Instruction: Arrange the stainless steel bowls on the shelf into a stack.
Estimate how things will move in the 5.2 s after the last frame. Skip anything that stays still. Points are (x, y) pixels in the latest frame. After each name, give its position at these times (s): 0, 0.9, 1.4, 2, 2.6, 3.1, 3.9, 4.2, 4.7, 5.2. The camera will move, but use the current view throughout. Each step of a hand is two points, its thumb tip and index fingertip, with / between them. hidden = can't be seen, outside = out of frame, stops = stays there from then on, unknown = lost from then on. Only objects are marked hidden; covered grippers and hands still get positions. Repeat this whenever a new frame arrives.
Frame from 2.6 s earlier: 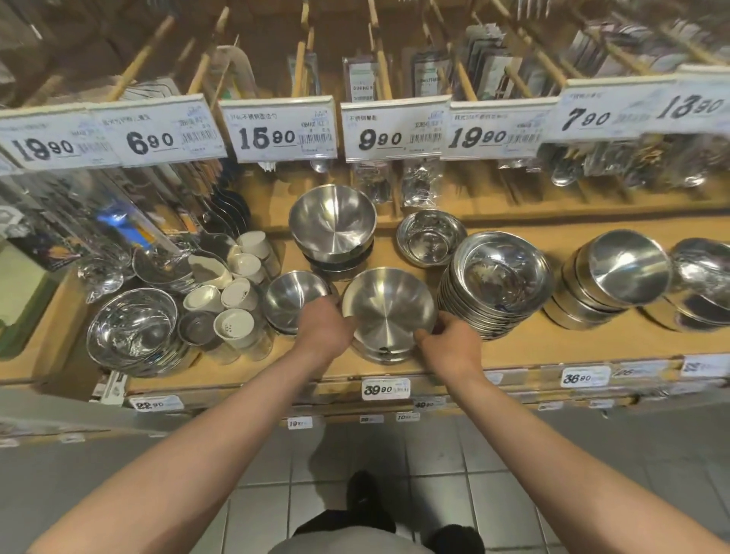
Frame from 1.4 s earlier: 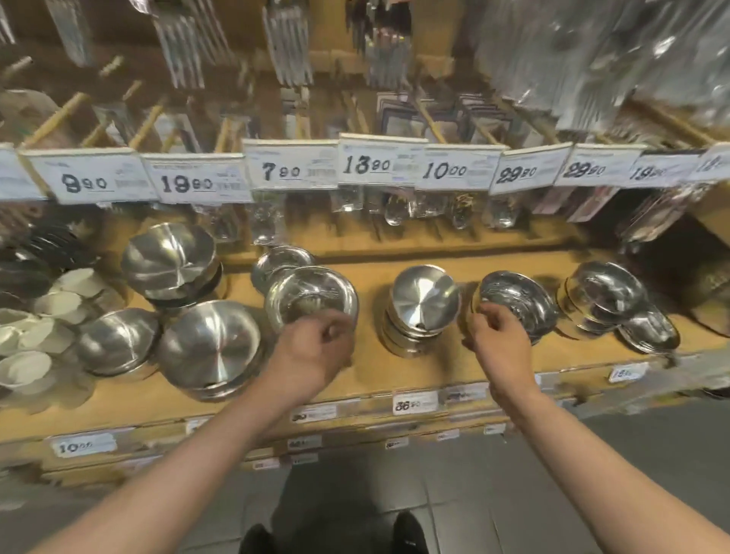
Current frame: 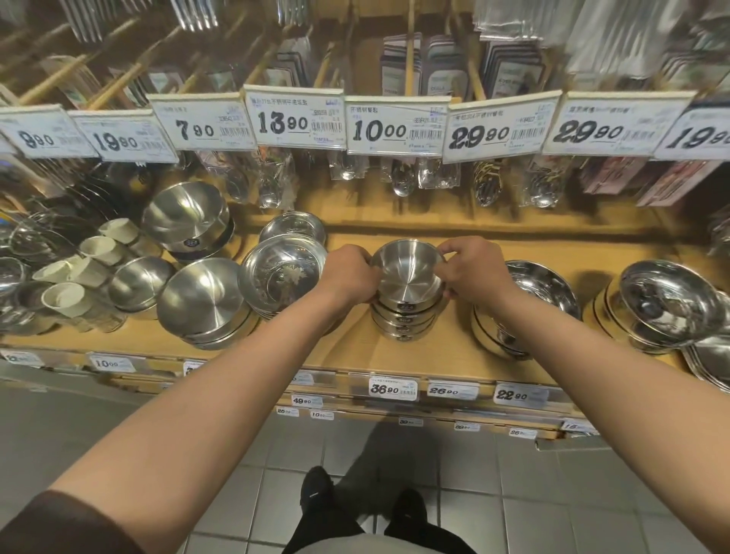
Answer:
large brushed steel bowl: (186, 216) (186, 216) (186, 216) (187, 221) (183, 242) (178, 245) (189, 277) (197, 280) (205, 290) (194, 291)
small brushed steel bowl: (139, 283) (139, 283) (139, 283) (139, 283) (145, 286) (154, 285) (119, 240) (138, 243) (157, 248) (150, 249)
left hand: (372, 268)/(372, 276) (245, 263)/(257, 267) (52, 273)/(63, 279) (70, 238)/(77, 243) (128, 261)/(138, 260) (134, 249)/(150, 252) (76, 222)/(88, 214) (88, 221)/(111, 211) (97, 217)/(129, 215) (80, 214)/(114, 217)
right hand: (440, 265)/(434, 262) (363, 246)/(361, 244) (191, 229)/(208, 224) (215, 224)/(211, 233) (209, 261)/(206, 255) (203, 267)/(196, 261) (207, 293)/(204, 298) (215, 301)/(209, 301) (217, 311)/(219, 319) (200, 306)/(203, 325)

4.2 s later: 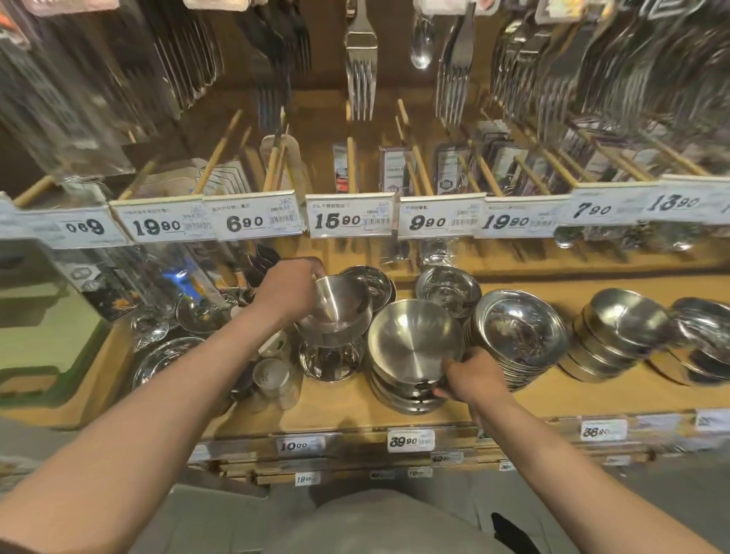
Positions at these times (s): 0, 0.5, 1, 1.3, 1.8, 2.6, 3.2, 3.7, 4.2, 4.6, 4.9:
small brushed steel bowl: (335, 310) (354, 312) (368, 315) (472, 342) (710, 393) (627, 295) (609, 303) (611, 303) (611, 315) stops
left hand: (308, 291)/(325, 280) (324, 287)/(346, 282) (339, 286)/(361, 286) (462, 302)/(486, 307) (729, 395)/(694, 386) (631, 294)/(625, 292) (616, 301)/(609, 297) (620, 293)/(603, 293) (446, 343)/(449, 346) (333, 377)/(331, 372) (338, 373)/(322, 348)
right hand: (446, 361)/(446, 362) (449, 371)/(449, 379) (449, 369)/(453, 387) (559, 342)/(541, 352) outside (683, 308)/(692, 300) (668, 305)/(673, 302) (683, 291)/(670, 285) (604, 290)/(589, 288) (446, 293)/(443, 298) (432, 280)/(423, 283)

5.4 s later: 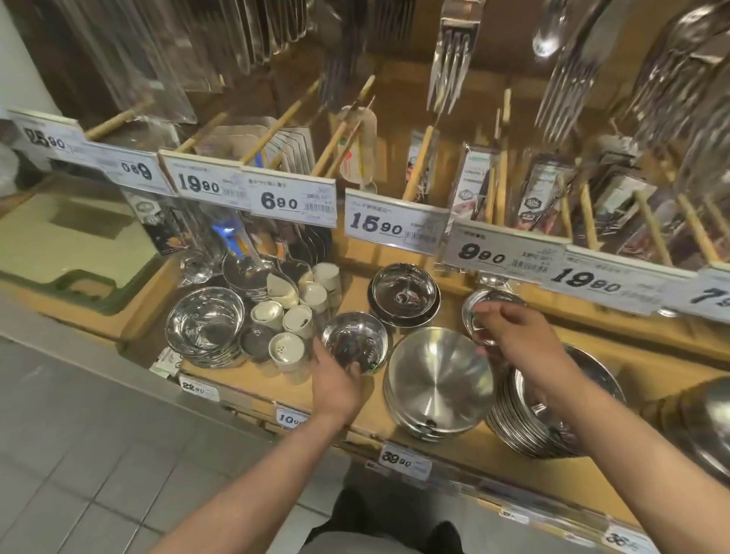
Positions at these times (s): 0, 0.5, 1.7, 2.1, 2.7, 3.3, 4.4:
small polished steel bowl: (356, 342) (355, 349) (356, 339) (334, 325) (330, 298) (559, 388) outside
small polished steel bowl: (404, 291) (404, 291) (403, 291) (411, 290) (429, 288) outside outside
left hand: (355, 366)/(316, 337) (349, 364)/(326, 338) (336, 360)/(314, 323) (312, 348)/(294, 310) (298, 317)/(295, 273) (533, 403)/(533, 339) outside
right hand: (482, 312)/(470, 308) (458, 291)/(452, 296) (422, 285)/(420, 295) unknown

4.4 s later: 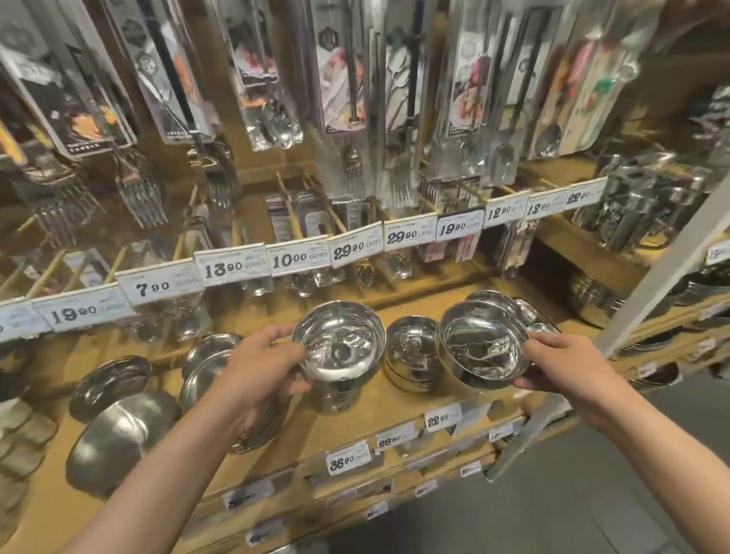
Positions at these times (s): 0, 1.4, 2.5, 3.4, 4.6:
small polished steel bowl: (339, 344) (465, 279) (502, 289) (501, 292) (517, 285)
small polished steel bowl: (484, 343) (494, 301) (508, 317) stops
left hand: (308, 358)/(311, 331) (449, 290)/(440, 279) (482, 293)/(478, 287) (478, 293)/(476, 283) (444, 322)/(443, 314)
right hand: (521, 350)/(523, 366) (516, 292)/(505, 288) (522, 282)/(516, 280) (516, 286)/(509, 288) (559, 285)/(547, 281)

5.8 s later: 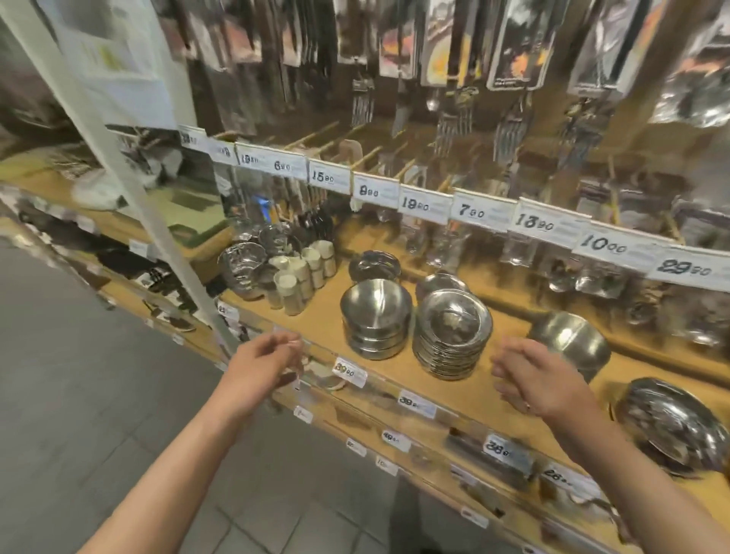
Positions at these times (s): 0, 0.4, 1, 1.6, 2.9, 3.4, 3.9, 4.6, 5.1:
wide polished steel bowl: (375, 267) (375, 267) (375, 267) (368, 264) (327, 255) (366, 248) (384, 250) (396, 271) (388, 276)
shallow rimmed steel bowl: (440, 286) (440, 286) (440, 286) (440, 286) (441, 287) (483, 286) (507, 285) (460, 311) (454, 315)
left hand: (297, 342)/(302, 339) (318, 287)/(322, 284) (356, 274)/(350, 283) (347, 268)/(352, 273) (304, 268)/(308, 272) (340, 254)/(346, 254) (358, 254)/(362, 257) (363, 279)/(367, 281) (358, 281)/(365, 282)
right hand: (498, 352)/(487, 352) (461, 275)/(453, 271) (466, 258)/(467, 262) (483, 264)/(478, 258) (457, 293)/(457, 293) (498, 292)/(499, 292) (526, 287)/(526, 295) (462, 321)/(469, 325) (471, 330)/(477, 345)

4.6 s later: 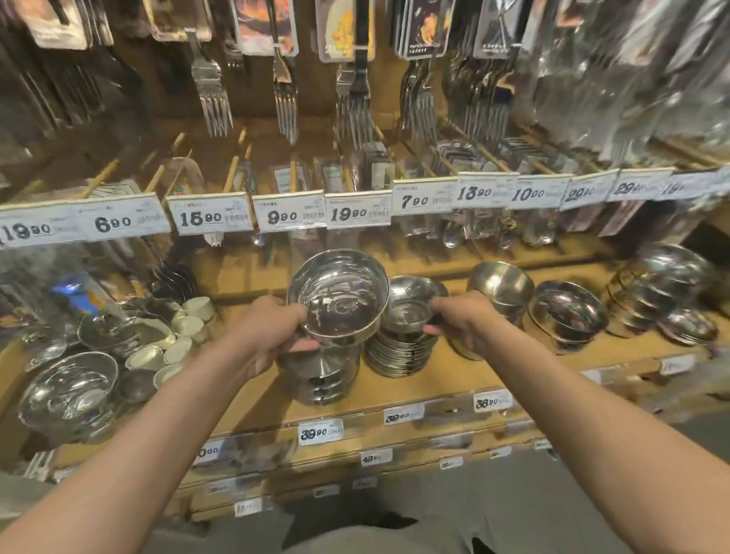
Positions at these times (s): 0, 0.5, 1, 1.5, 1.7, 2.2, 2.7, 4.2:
wide polished steel bowl: (338, 296) (332, 305) (328, 299) (327, 295) (331, 300) (340, 300) (505, 291) (647, 295)
shallow rimmed steel bowl: (411, 304) (409, 311) (408, 310) (408, 308) (410, 308) (412, 308) hidden (457, 303)
left hand: (311, 324)/(314, 324) (306, 329)/(312, 326) (305, 322)/(308, 320) (305, 321)/(311, 319) (306, 325)/(312, 322) (318, 321)/(318, 321) (487, 312)/(481, 315) (625, 284)/(622, 281)
right hand: (425, 313)/(429, 313) (437, 317)/(445, 327) (443, 299)/(447, 312) (439, 319)/(441, 318) (437, 326)/(440, 321) (444, 314)/(444, 316) (578, 279)/(568, 287) (688, 270)/(670, 267)

